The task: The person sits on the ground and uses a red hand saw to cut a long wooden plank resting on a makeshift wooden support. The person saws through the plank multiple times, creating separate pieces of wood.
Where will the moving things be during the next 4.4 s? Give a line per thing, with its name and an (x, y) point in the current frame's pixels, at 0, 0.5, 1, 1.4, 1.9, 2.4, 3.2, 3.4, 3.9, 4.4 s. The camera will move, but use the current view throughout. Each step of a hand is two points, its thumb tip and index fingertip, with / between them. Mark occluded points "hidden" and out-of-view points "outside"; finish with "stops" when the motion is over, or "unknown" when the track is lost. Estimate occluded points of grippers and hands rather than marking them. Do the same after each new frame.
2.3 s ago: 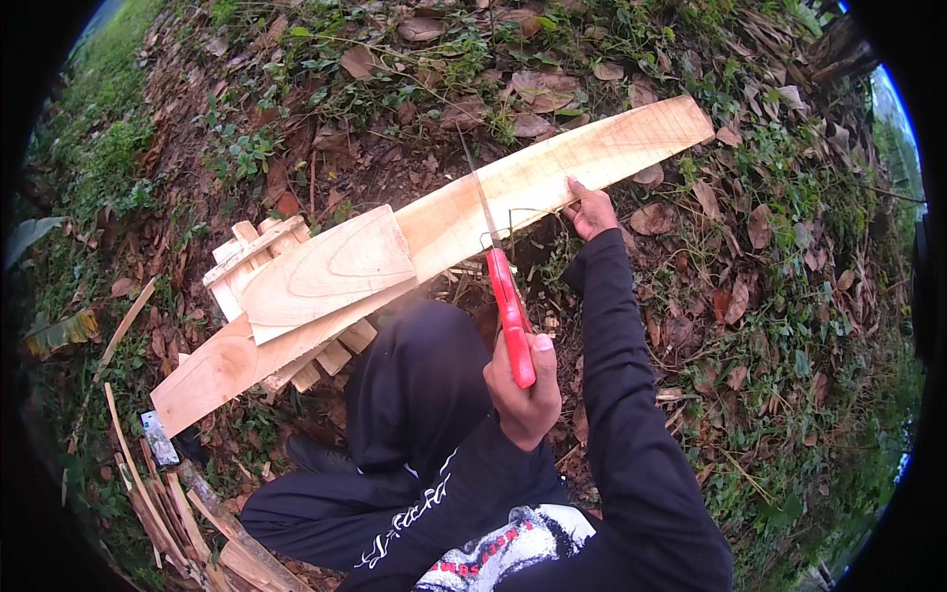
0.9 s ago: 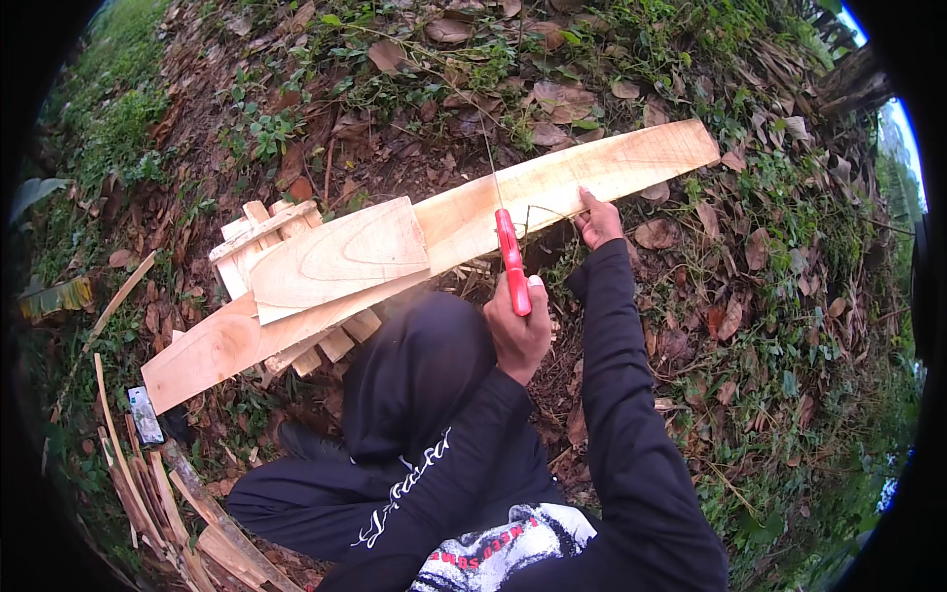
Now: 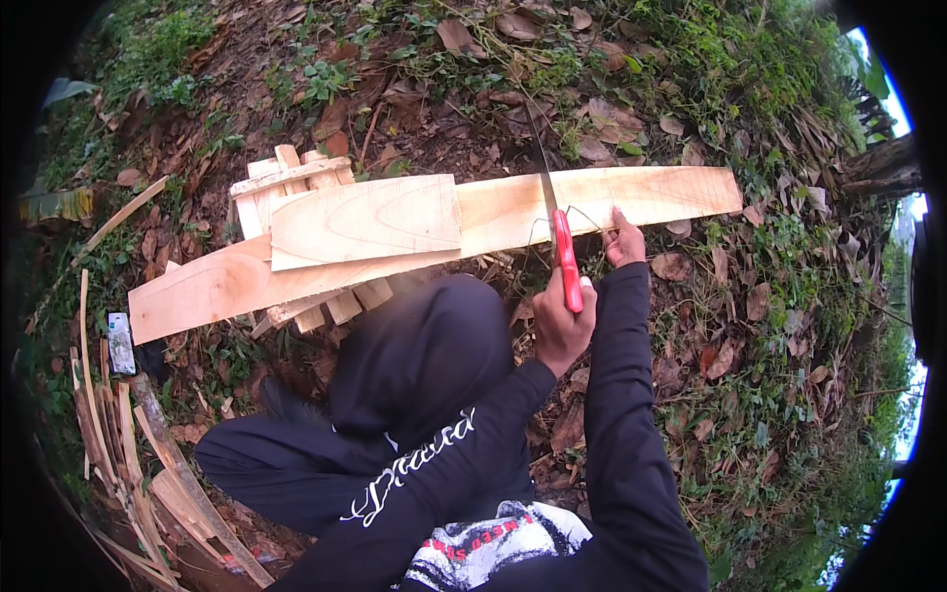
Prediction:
red-handled hand saw: (559, 216) (544, 242) (529, 212) (532, 248) (221, 423) (107, 461) (123, 487) (125, 484) (107, 530) (116, 480)
long wooden plank: (468, 219) (473, 231) (478, 216) (474, 216) (483, 217) (345, 252) (345, 252) (345, 252) (345, 252) (324, 243)
short rectangular wooden board: (365, 222) (365, 222) (365, 222) (365, 222) (365, 222) (353, 234) (316, 234) (278, 243) (196, 394) (207, 410)
left hand: (587, 283)/(578, 279) (571, 309)/(565, 311) (562, 281)/(554, 284) (568, 326)/(559, 324) (293, 573)/(284, 541) (138, 474)/(142, 470) (142, 498)/(150, 493) (144, 497)/(150, 491) (137, 566)/(134, 545) (141, 517)/(147, 510)
right hand: (614, 208)/(611, 208) (605, 219)/(603, 219) (606, 208)/(602, 208) (599, 207)/(597, 206) (614, 239)/(621, 247) (269, 327)/(285, 287) (204, 402)/(179, 354) (176, 419)/(144, 378) (145, 490)/(118, 460) (174, 348)/(182, 336)

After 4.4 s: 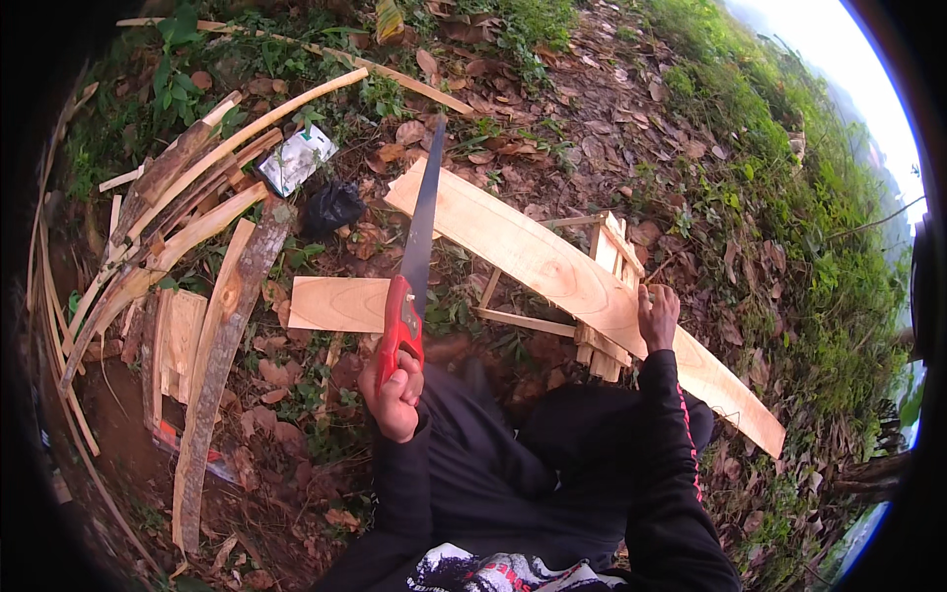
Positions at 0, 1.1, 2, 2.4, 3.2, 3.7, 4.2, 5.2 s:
red-handled hand saw: (410, 281) (578, 294) (561, 315) (550, 311) (531, 273) (535, 294) (528, 297) (562, 228)
long wooden plank: (604, 300) (585, 301) (586, 300) (585, 295) (579, 291) (600, 300) (604, 293) (578, 305)
left hand: (395, 369)/(412, 369) (545, 363)/(546, 381) (524, 391)/(528, 402) (509, 385)/(516, 398) (497, 343)/(500, 359) (503, 374)/(500, 387) (500, 382)/(495, 394) (538, 272)/(537, 293)
right hand: (638, 288)/(647, 289) (654, 274)/(654, 291) (651, 278)/(651, 294) (651, 273)/(657, 278) (579, 210)/(576, 231) (581, 223)/(579, 241) (578, 223)/(576, 239) (587, 209)/(583, 231)

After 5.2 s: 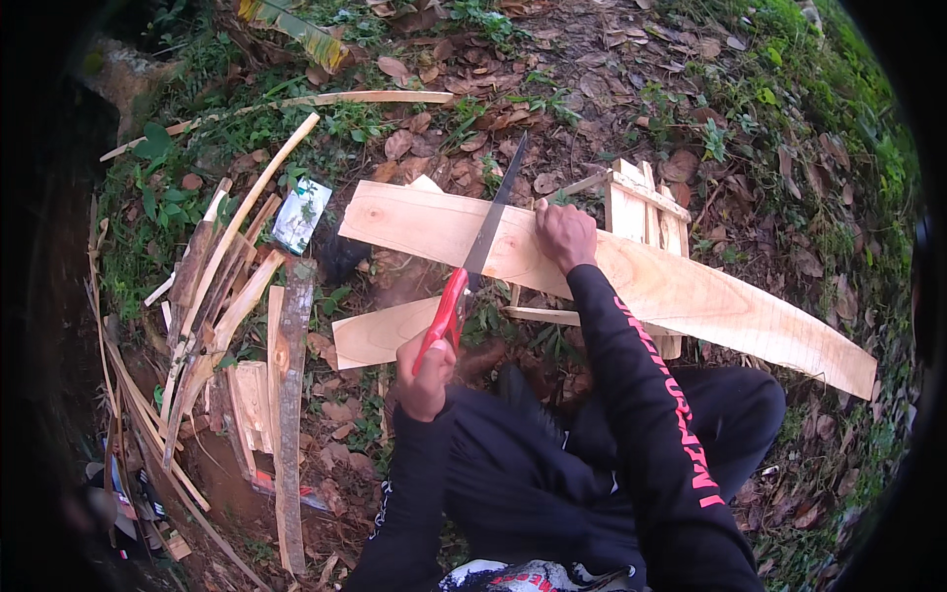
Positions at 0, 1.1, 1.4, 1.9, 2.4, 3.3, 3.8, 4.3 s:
red-handled hand saw: (468, 269) (457, 253) (439, 298) (429, 331) (438, 318) (478, 220) (471, 214) (472, 235)
long wooden plank: (621, 277) (610, 279) (605, 281) (614, 277) (616, 264) (605, 273) (596, 268) (606, 267)
left hand: (436, 344)/(446, 364) (430, 317)/(437, 342) (404, 368)/(416, 390) (394, 399)/(408, 419) (405, 384)/(418, 405) (451, 274)/(456, 301) (451, 274)/(456, 296) (443, 290)/(450, 310)

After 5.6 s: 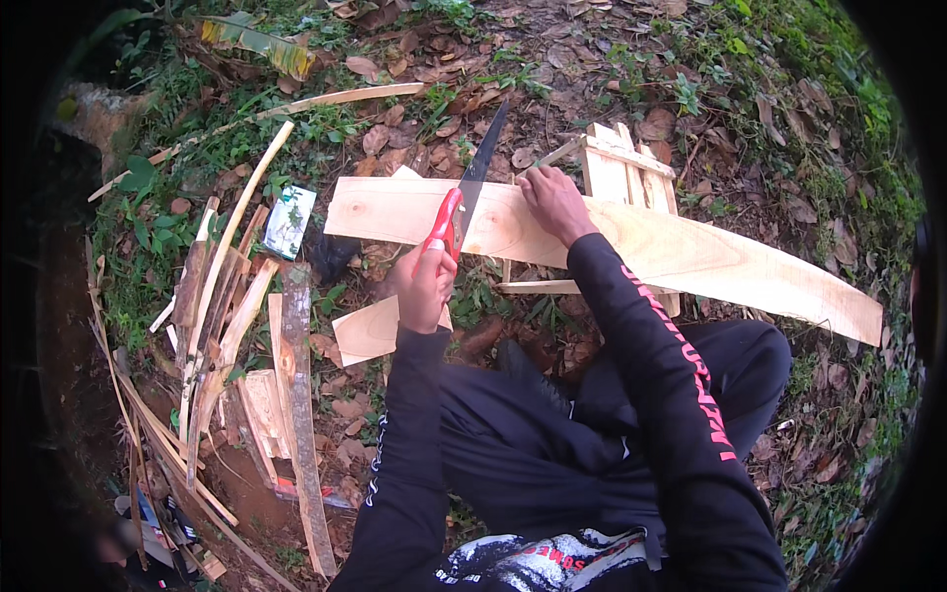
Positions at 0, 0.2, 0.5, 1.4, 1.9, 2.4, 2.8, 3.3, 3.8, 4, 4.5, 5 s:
red-handled hand saw: (462, 200) (430, 230) (409, 246) (426, 274) (435, 290) (467, 246) (480, 165) (479, 177) (484, 200) (484, 189) (478, 171) (482, 165)
long wooden plank: (614, 241) (589, 250) (588, 241) (574, 231) (583, 228) (603, 224) (602, 223) (594, 223) (606, 222) (598, 225) stops
left hand: (437, 246)/(449, 271) (389, 287)/(422, 306) (359, 323)/(394, 336) (396, 338)/(413, 346) (403, 372)/(420, 382) (433, 318)/(450, 332) (441, 210)/(457, 228) (453, 237)/(463, 255) (453, 251)/(467, 269) (460, 242)/(472, 259) (448, 208)/(462, 228) (455, 219)/(468, 240)
right hand: (531, 178)/(544, 188) (638, 194)/(651, 200) (656, 204)/(666, 227) (643, 196)/(652, 218) (649, 193)/(660, 214) (656, 189)/(665, 210) (656, 187)/(664, 208) (652, 186)/(658, 209) (664, 186)/(670, 209) (658, 190)/(663, 200) (651, 192)/(653, 202) (660, 184)/(665, 204)

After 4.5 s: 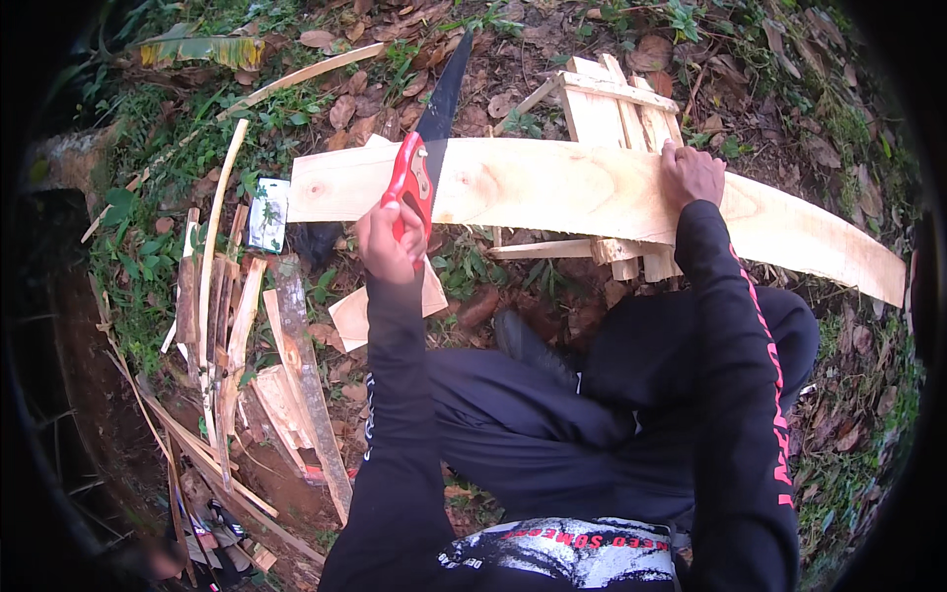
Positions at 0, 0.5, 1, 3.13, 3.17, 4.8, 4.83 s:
red-handled hand saw: (423, 155) (422, 151) (426, 207) (422, 268) (422, 255) (440, 266) (440, 248)
long wooden plank: (595, 189) (601, 188) (601, 182) (598, 168) (598, 168) (628, 175) (625, 176)
left hand: (390, 215)/(413, 235) (392, 235)/(416, 257) (389, 288)/(415, 303) (380, 362)/(412, 372) (378, 351)/(410, 362) (403, 369)/(432, 375) (405, 338)/(433, 347)
right hand: (674, 150)/(677, 162) (686, 141)/(693, 166) (681, 132)/(690, 164) (686, 130)/(692, 151) (685, 129)/(692, 151) (697, 138)/(700, 153) (697, 137)/(700, 155)

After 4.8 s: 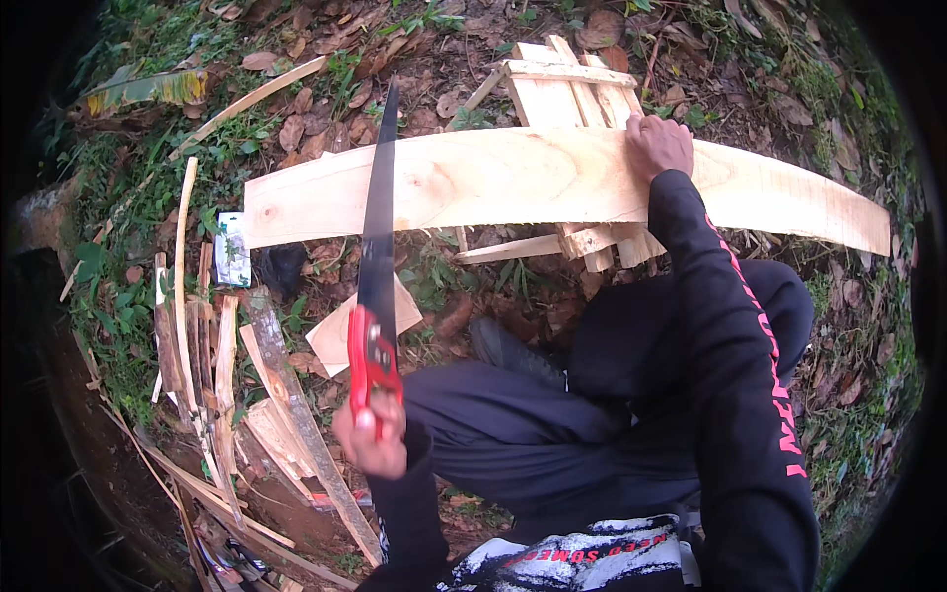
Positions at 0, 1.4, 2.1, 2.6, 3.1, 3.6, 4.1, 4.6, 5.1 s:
red-handled hand saw: (374, 296) (363, 280) (370, 338) (310, 387) (304, 359) (317, 348) (303, 307) (249, 409) (222, 503)
long wooden plank: (565, 175) (556, 165) (557, 158) (505, 183) (524, 172) (530, 155) (534, 150) (543, 164) (493, 207)
left hand: (356, 393)/(387, 395) (352, 391)/(380, 394) (360, 445)/(391, 439) (320, 472)/(345, 459) (310, 450)/(340, 441) (332, 451)/(355, 440) (315, 407)/(339, 411) (288, 494)/(313, 493) (273, 576)/(293, 563)
right hand: (637, 119)/(643, 137) (636, 114)/(639, 122) (641, 112)/(643, 114) (611, 132)/(632, 157) (604, 133)/(627, 157) (616, 113)/(635, 138) (632, 113)/(644, 120) (642, 135)/(653, 159) (598, 137)/(625, 166)

